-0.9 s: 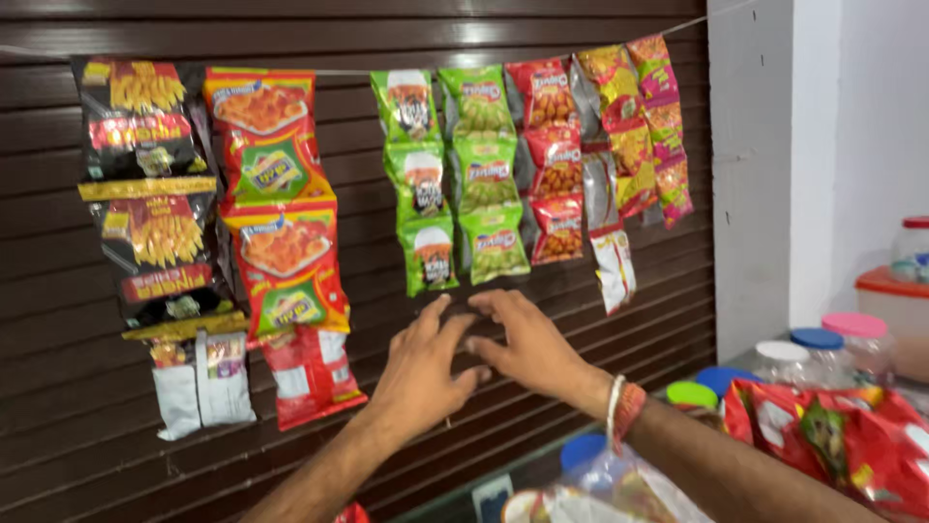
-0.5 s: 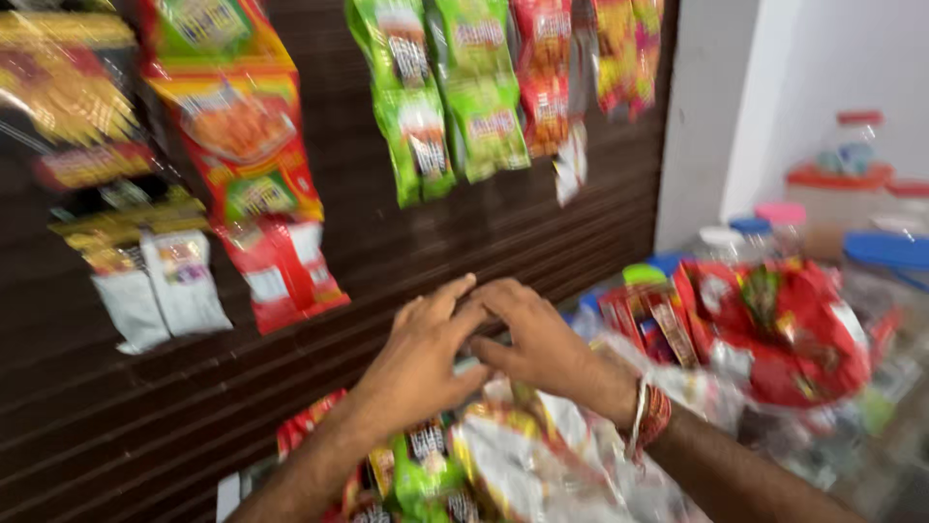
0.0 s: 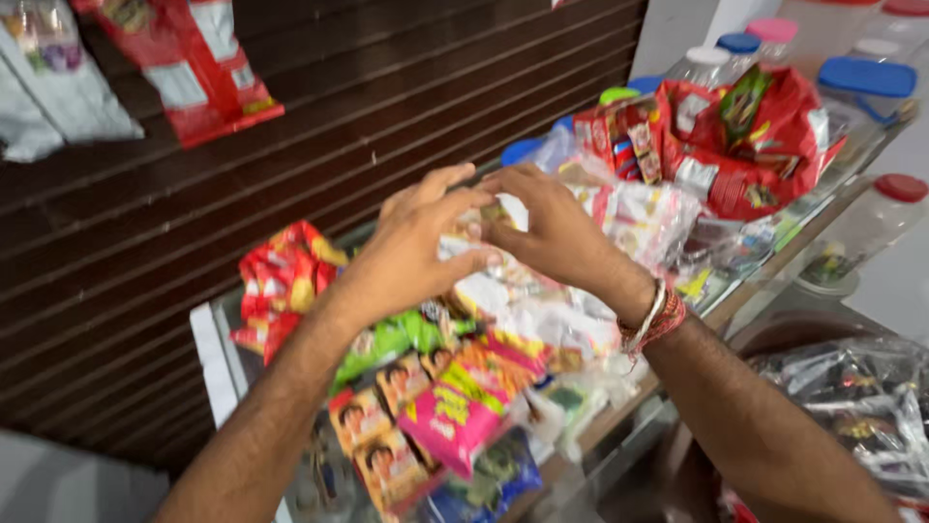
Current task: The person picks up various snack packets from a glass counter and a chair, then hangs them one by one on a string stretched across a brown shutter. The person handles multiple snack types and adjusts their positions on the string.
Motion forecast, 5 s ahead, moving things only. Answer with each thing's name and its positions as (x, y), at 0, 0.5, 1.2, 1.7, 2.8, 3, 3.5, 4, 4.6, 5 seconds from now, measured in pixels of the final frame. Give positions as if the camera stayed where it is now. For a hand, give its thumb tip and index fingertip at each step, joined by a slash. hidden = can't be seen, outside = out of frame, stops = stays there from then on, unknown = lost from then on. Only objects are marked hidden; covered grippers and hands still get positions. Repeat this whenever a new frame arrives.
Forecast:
red-orange tomato snack packet strip: (181, 61) (181, 61) (181, 61) (181, 61) (181, 61) outside outside outside outside outside
black finger chips packet strip: (51, 80) (51, 80) (51, 80) (51, 80) (51, 80) (51, 80) (51, 80) (51, 80) outside outside
left hand: (486, 263)/(490, 201) (535, 375)/(515, 325) (537, 473)/(542, 436) (392, 488)/(395, 450) outside outside outside outside outside outside
right hand: (474, 232)/(481, 198) (531, 363)/(517, 323) (541, 437)/(526, 405) (410, 455)/(395, 423) (395, 292)/(396, 257) (403, 278)/(406, 247) (432, 244)/(438, 194) outside outside outside

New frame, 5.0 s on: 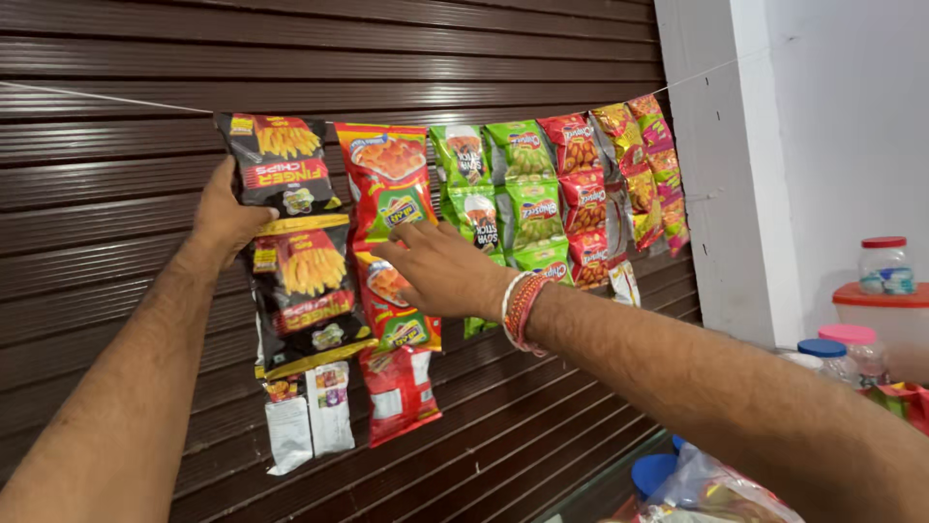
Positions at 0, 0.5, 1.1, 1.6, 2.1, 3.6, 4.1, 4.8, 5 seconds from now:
red-orange tomato snack packet strip: (392, 273) (403, 455) stops
black finger chips packet strip: (302, 276) (305, 512) stops
left hand: (277, 212)/(254, 164) (385, 389)/(371, 363) outside outside outside outside (412, 507)/(419, 497) (377, 375)/(390, 378) (375, 361)/(376, 373)
right hand: (401, 293)/(376, 249) (447, 444)/(423, 394) outside outside outside outside outside/(467, 498) outside/(416, 520) outside

